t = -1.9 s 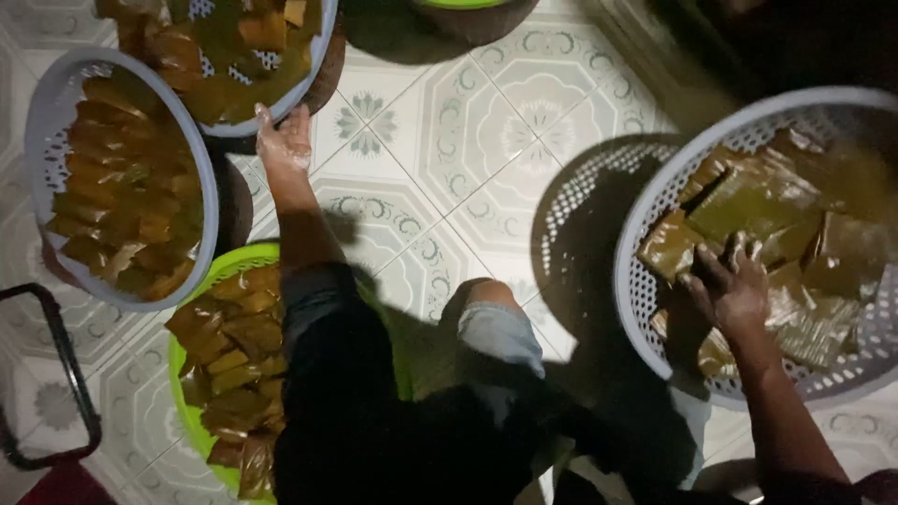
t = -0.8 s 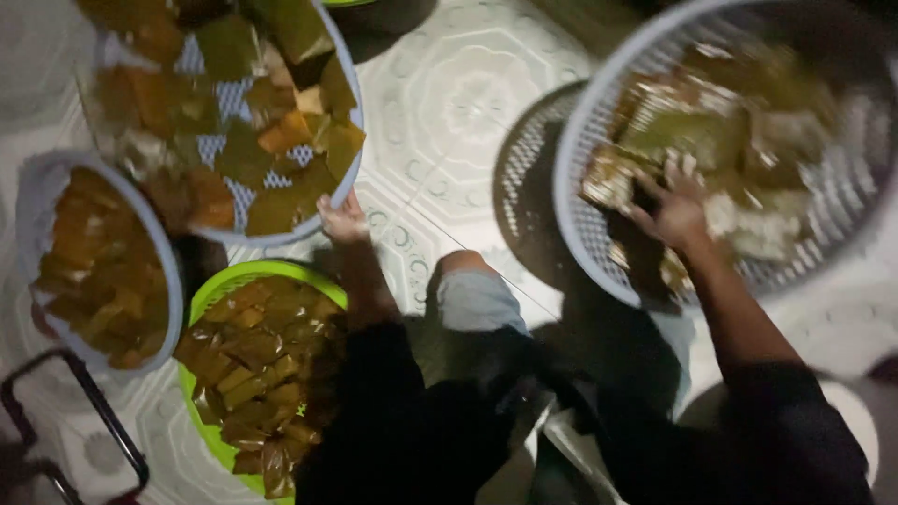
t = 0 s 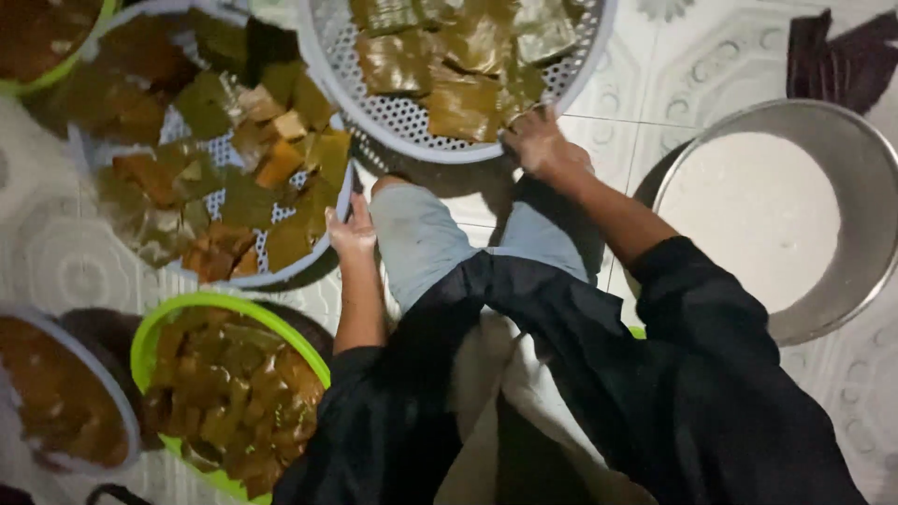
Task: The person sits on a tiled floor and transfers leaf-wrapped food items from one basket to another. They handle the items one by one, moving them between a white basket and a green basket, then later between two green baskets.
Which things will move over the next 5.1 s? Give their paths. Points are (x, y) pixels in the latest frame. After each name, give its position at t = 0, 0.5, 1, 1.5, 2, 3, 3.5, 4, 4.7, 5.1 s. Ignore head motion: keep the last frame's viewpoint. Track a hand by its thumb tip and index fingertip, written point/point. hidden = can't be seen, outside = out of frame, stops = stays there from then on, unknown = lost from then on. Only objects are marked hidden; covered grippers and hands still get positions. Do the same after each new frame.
light blue perforated basket: (213, 147) (236, 177) (218, 160) stops
large grey perforated basket: (456, 28) (493, 48) (486, 44) (466, 30) stops
yellow-green banana leaf piece: (328, 154) (328, 154) (338, 149) (383, 172) (387, 123) (411, 109) (398, 96) stops
dark green banana leaf piece: hidden hidden hidden hidden hidden (215, 48) (203, 75) (348, 121) (467, 112) outside
left hand: (333, 206)/(348, 200) (343, 218)/(358, 209) (364, 149)/(328, 132) (372, 154)/(336, 151) (378, 135)/(371, 134) (337, 67)/(273, 48) (231, 92)/(253, 120) (349, 161)/(355, 155) (451, 128)/(436, 119) (385, 95)/(383, 83)
right hand: (507, 144)/(500, 136) (527, 166)/(513, 160) (492, 185)/(499, 166) (436, 174)/(437, 116) (476, 110)/(493, 80) (447, 116)/(458, 112) (445, 128)/(458, 134) (389, 128)/(397, 104) (475, 118)/(489, 95) outside

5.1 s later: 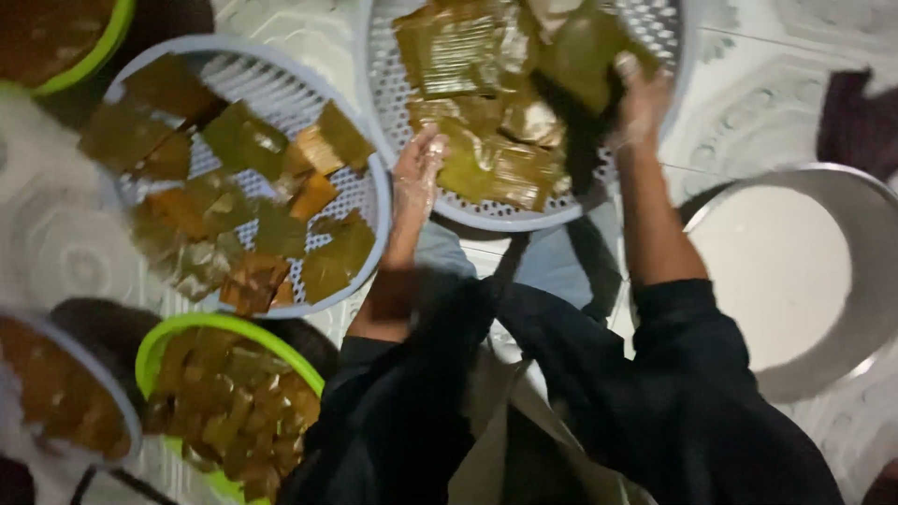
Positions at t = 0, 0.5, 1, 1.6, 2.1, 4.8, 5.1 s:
dark green banana leaf piece: (589, 63) (576, 28) (579, 53) (579, 53) hidden hidden hidden
olive banana leaf square: (345, 136) (341, 124) (298, 152) (479, 180) (564, 20) hidden hidden
left hand: (436, 147)/(432, 129) (382, 129)/(321, 108) (303, 162)/(276, 145) (465, 192)/(452, 169) (332, 177)/(329, 163) (361, 231)/(342, 234) (357, 210)/(316, 213)
right hand: (623, 53)/(651, 51) (609, 37)/(639, 6) (529, 192)/(534, 186) (504, 176)/(509, 157) outside (558, 180)/(562, 173) (546, 194)/(549, 185)

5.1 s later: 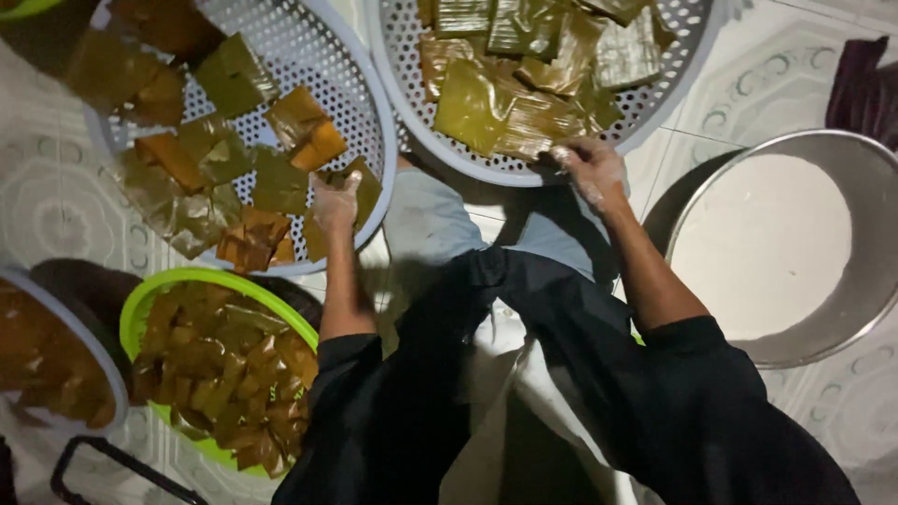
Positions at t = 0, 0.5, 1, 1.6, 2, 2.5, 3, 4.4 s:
folded olive banana leaf piece: (354, 189) (365, 184) (495, 159) (592, 107) (609, 50) stops
olive banana leaf square: (317, 234) (317, 234) (317, 234) (317, 234) (317, 234) (325, 218) (330, 181) (444, 50)
folded amber banana leaf piece: (303, 128) (303, 128) (303, 128) (303, 128) (303, 128) (303, 128) (303, 128) (331, 137)
left hand: (355, 168)/(310, 171) (352, 174)/(326, 171) (463, 169)/(468, 137) (391, 192)/(380, 168) (382, 221)/(367, 194) (344, 237)/(315, 206) (332, 195)/(293, 179) (326, 125)/(284, 123)
right hand: (556, 149)/(559, 140) (505, 168)/(510, 134) (498, 163)/(504, 137) (590, 114)/(589, 95) (575, 100)/(585, 77) (569, 144)/(567, 132) (509, 173)/(514, 139) (531, 147)/(531, 149)

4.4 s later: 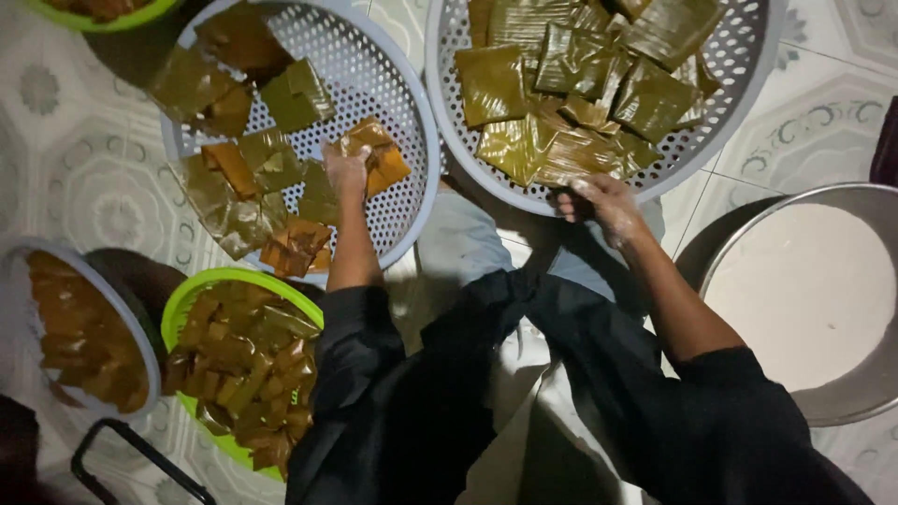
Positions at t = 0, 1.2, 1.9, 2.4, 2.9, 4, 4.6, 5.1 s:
folded amber banana leaf piece: (373, 154) (511, 12) stops
green banana leaf square: (319, 194) (326, 187) (354, 197) (571, 146) (675, 26) hidden hidden hidden
orange-brown banana leaf piece: (295, 247) (295, 247) (295, 247) (295, 247) hidden (436, 168) (639, 138) (629, 148)
left hand: (370, 144)/(332, 140) (325, 184)/(291, 173) (338, 182)/(318, 187) (538, 185)/(561, 146) (328, 216)/(295, 207) (410, 180)/(393, 176) (380, 206)/(343, 189) (340, 239)/(313, 241)
right hand: (567, 181)/(567, 182) (547, 82)/(559, 101) (594, 166)/(593, 164) (590, 142)/(602, 136) (700, 43)/(706, 43) (594, 165)/(551, 176) (673, 130)/(678, 107) (641, 169)/(648, 164)

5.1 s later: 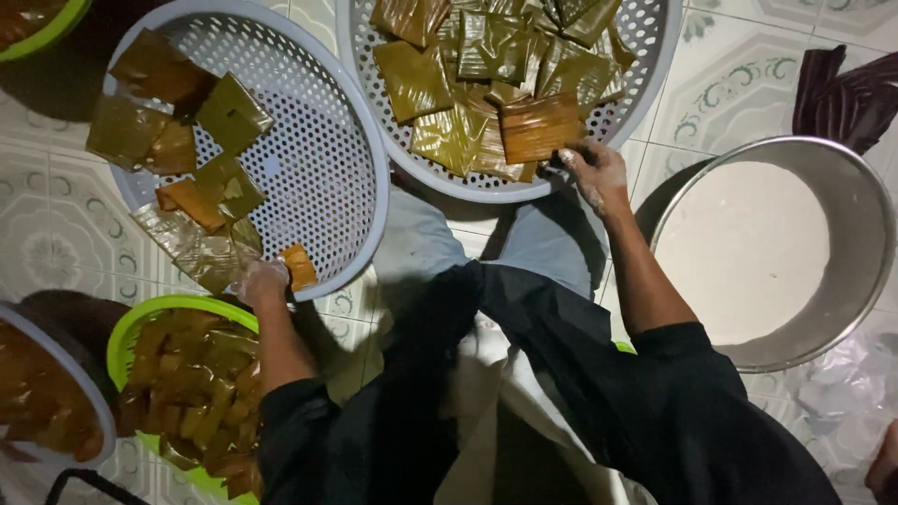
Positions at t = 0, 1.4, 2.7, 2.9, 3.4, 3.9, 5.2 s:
orange-brown banana leaf piece: (540, 128) hidden (561, 121) stops
bright orange banana leaf piece: (297, 267) (499, 115) (551, 23) stops
green banana leaf square: (229, 187) (229, 187) (264, 214) (287, 154) (578, 117) (618, 46) (618, 46)
dark brown banana leaf piece: (161, 70) (161, 70) (161, 70) (161, 70) (161, 70) (161, 70) (512, 141)
left hand: (278, 251)/(250, 257) (462, 191)/(459, 156) (255, 195)/(239, 182) (296, 177)/(275, 170) (474, 166)/(459, 142) (232, 131)/(192, 117) (484, 177)/(481, 139)
right hand: (556, 146)/(564, 141) (533, 109)/(538, 87) (592, 144)/(592, 144) (566, 140)/(546, 152) (601, 111)/(620, 84) (638, 125)/(633, 134) (539, 127)/(543, 107)

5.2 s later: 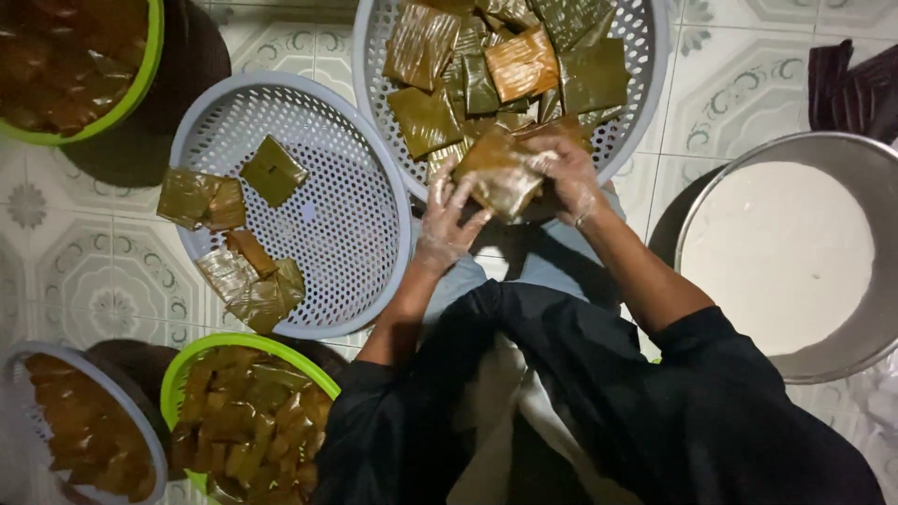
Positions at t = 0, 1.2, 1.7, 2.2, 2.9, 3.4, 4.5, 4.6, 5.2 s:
dark brown banana leaf piece: (501, 173) (499, 55) stops
dark green banana leaf square: (274, 171) (294, 169) (494, 135) (498, 158) stops
glossy olive banana leaf piece: (227, 275) (227, 275) (227, 275) (227, 275) (252, 264) (446, 158) (523, 117) stops
crumpled olive banana leaf piece: (271, 296) (271, 296) (271, 296) (271, 296) (271, 296) (271, 296) (299, 267) (302, 268) (346, 200)
left hand: (480, 207)/(471, 173) (286, 164)/(258, 188) (486, 177)/(496, 153) (271, 233)/(257, 236) (246, 270)/(218, 280) (403, 169)/(389, 150) (279, 271)/(261, 271) (293, 275)/(268, 272) (326, 221)/(316, 222)
right hand: (527, 158)/(530, 139) (620, 180)/(623, 181) (616, 192)/(616, 194) (625, 204)/(627, 203) (626, 207)/(630, 206) (629, 203)/(631, 204) (635, 202)/(637, 203) stops

